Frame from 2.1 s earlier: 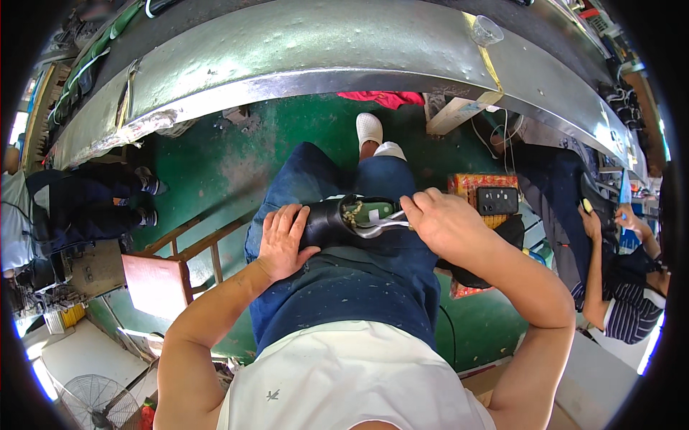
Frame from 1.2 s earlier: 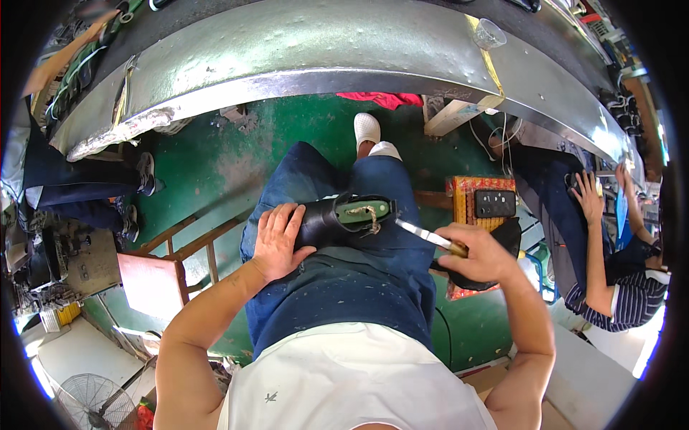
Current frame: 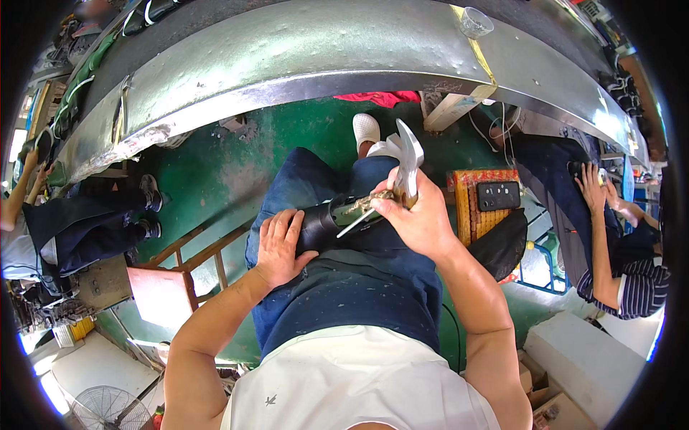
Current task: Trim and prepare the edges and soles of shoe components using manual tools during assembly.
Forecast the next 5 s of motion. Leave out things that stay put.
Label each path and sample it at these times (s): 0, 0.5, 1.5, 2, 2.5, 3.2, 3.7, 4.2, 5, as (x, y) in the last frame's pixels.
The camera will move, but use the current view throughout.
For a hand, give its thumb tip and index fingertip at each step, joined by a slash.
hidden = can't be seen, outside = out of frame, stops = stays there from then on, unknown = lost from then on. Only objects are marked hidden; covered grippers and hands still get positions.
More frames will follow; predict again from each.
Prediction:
metal lasting pliers: (407, 167) (378, 195) (356, 218) (337, 207) (361, 206) (419, 228) (430, 237) (414, 235) (380, 218)
black ankle boot on a last: (336, 223) (334, 222) (327, 226) (326, 228) (335, 218) (358, 197) (351, 198) (368, 210) (363, 211)
left hand: (312, 255)/(302, 212) (312, 254)/(302, 210) (312, 254)/(303, 211) (313, 253)/(302, 210) (313, 250)/(303, 204) (328, 254)/(354, 215) (372, 190)/(356, 168) (349, 174)/(363, 189) (343, 206)/(346, 195)
right hand: (378, 200)/(388, 185) (369, 205)/(370, 186) (369, 211)/(368, 197) (347, 218)/(351, 197) (397, 225)/(394, 216) (400, 233)/(405, 234) (413, 243)/(412, 238) (415, 265)/(415, 253) (398, 240)/(406, 231)

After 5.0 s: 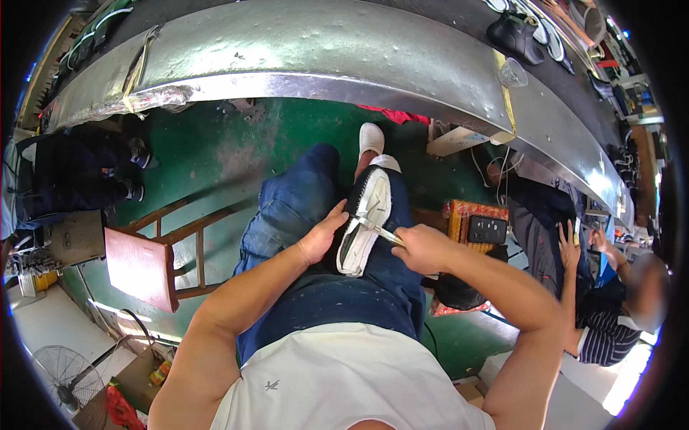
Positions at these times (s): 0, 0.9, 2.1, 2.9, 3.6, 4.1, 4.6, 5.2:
metal lasting pliers: (380, 231) (394, 218) (392, 206) (371, 248) (399, 260) (407, 254) (455, 213) (444, 0)
black ankle boot on a last: (363, 220) (369, 213) (377, 214) (370, 216) (376, 220) (373, 223) (394, 84) outside
left hand: (347, 212)/(348, 201) (367, 224)/(350, 184) (373, 220)/(351, 183) (373, 222)/(362, 181) (365, 247)/(349, 204) (371, 235)/(347, 196) (348, 90)/(350, 80) outside
right hand: (394, 255)/(402, 247) (393, 246)/(398, 250) (398, 224)/(403, 230) (386, 265)/(391, 253) (407, 277)/(410, 291) (410, 266)/(400, 272) (445, 245)/(442, 228) outside

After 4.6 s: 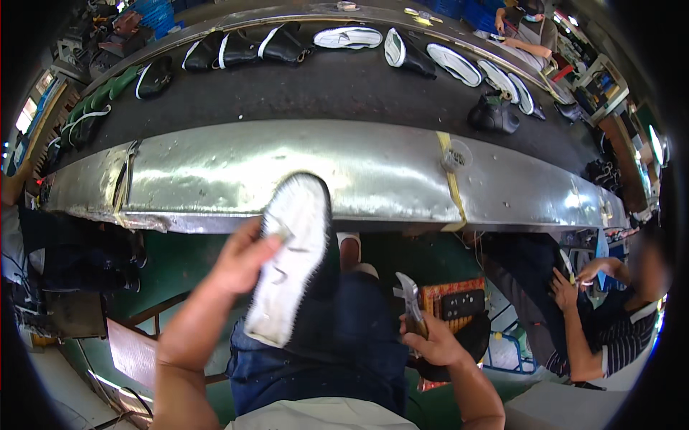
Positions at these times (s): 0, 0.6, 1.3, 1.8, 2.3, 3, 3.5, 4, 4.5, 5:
metal lasting pliers: (412, 306) (378, 91) (396, 72) (389, 72) (373, 131) (374, 196) (368, 288) (358, 299) (368, 314) (387, 311)
black ankle boot on a last: (291, 259) (247, 49) (236, 90) stops
black boot with loose white insole: (348, 38) (348, 38) (359, 39) (295, 46) (186, 148) (178, 174) (186, 161) (185, 173) stops
black boot with loose white insole: (408, 53) (408, 53) (408, 53) (409, 54) (322, 100) (318, 152) (317, 150) (317, 150) (327, 157) (331, 321)
left hand: (279, 239)/(289, 216) (247, 101)/(243, 74) (345, 51)/(329, 37) (264, 67)/(254, 70) (183, 208)/(165, 166) (165, 233)/(163, 226) (178, 184)/(179, 180) (204, 280)/(203, 260) (315, 176)/(294, 148) (319, 360)/(305, 322)
right hand: (405, 337)/(402, 322) (377, 88)/(370, 91) (396, 65)/(390, 68) (387, 64)/(380, 70) (376, 119)/(362, 127) (375, 191)/(361, 191) (366, 298)/(357, 297) (356, 311)/(348, 312) (365, 327)/(358, 326) (384, 319)/(377, 321)

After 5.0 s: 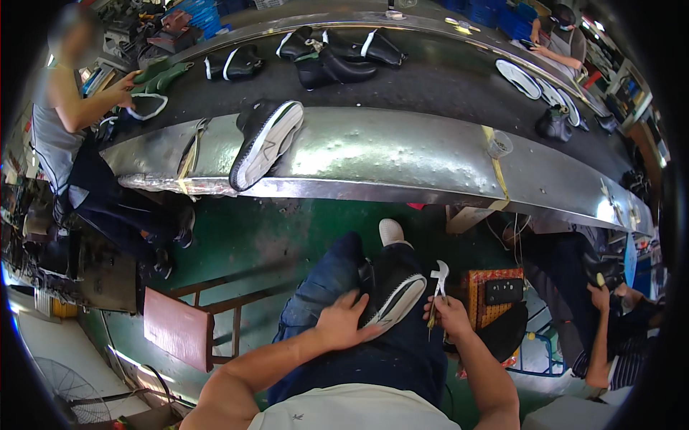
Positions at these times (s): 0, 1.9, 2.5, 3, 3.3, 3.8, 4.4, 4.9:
metal lasting pliers: (439, 290) (371, 295) (373, 295) (415, 305) (432, 294) (384, 286) (350, 307) (368, 297)
black boot with loose white insole: (392, 290) (333, 294) (342, 293) (384, 299) (386, 299) (348, 311) (304, 301) (271, 276)
left hand: (374, 331)/(364, 293) (329, 276)/(324, 252) (331, 315)/(320, 292) (372, 327)/(368, 286) (375, 326)/(364, 278) (305, 309)/(303, 278) (271, 249)/(276, 252) (265, 208)/(259, 205)
right hand: (436, 297)/(428, 301) (378, 321)/(377, 319) (358, 303)/(369, 300) (402, 320)/(395, 302) (427, 301)/(416, 302) (373, 332)/(383, 299) (350, 350)/(354, 313) (377, 321)/(377, 306)

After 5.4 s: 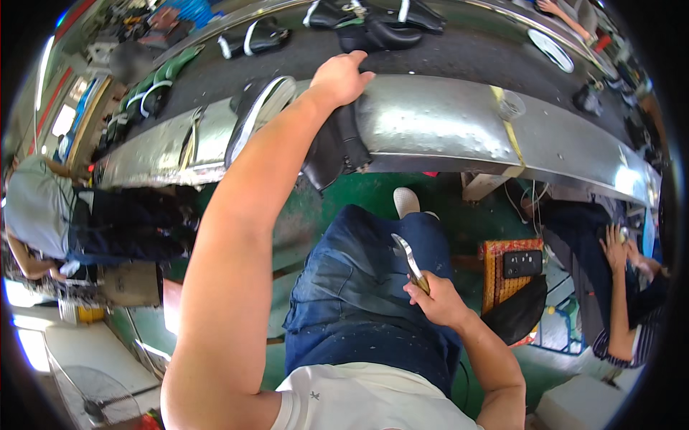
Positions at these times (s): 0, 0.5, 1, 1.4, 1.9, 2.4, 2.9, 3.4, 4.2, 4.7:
metal lasting pliers: (411, 263) (407, 228) (388, 193) (385, 180) (386, 168) (387, 174) (395, 189) (412, 240) (437, 247) (468, 239)
black boot with loose white insole: (337, 140) (333, 111) (329, 112) (335, 113) (331, 115) (335, 130) (334, 138) (347, 141) (356, 173) (404, 276)
left hand: (373, 74)/(363, 56) (361, 148)/(365, 141) (356, 157)/(359, 152) (359, 141)/(361, 139) (367, 140)/(366, 139) (365, 91)/(339, 59) (369, 89)/(343, 63) (373, 99)/(354, 69) (322, 122)/(334, 124) (377, 295)/(367, 240)
right hand: (411, 287)/(413, 284) (410, 256)/(414, 250) (407, 223)/(412, 204) (410, 209)/(415, 183) (399, 203)/(405, 208) (391, 197)/(401, 199) (402, 221)/(412, 219) (413, 274)/(422, 263) (392, 299)/(421, 253) (425, 298)/(435, 248)

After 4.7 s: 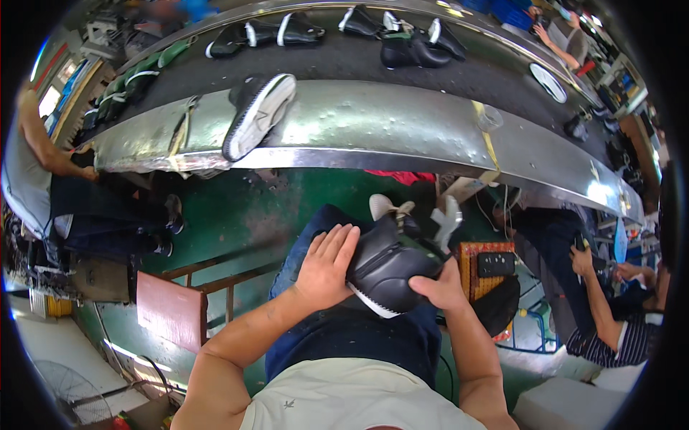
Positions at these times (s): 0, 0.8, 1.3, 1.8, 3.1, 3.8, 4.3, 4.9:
metal lasting pliers: (446, 228) (417, 269) (385, 286) (383, 286) (409, 251) (394, 257) (414, 286) (422, 293)
black boot with loose white insole: (388, 263) (365, 272) (378, 272) (376, 273) (381, 266) stops
left hand: (360, 285)/(353, 229) (351, 279)/(365, 261) (369, 303)/(348, 265) (356, 285)/(360, 268) (376, 278)/(377, 254) (370, 289)/(353, 269) (371, 302)/(359, 262) (379, 229)/(383, 241)
right hand: (409, 282)/(414, 238) (407, 289)/(406, 279) (411, 300)/(404, 273) (400, 302)/(405, 293) (414, 268)/(420, 270) (404, 273)/(410, 282) (418, 296)/(414, 303) (420, 319)/(419, 308)

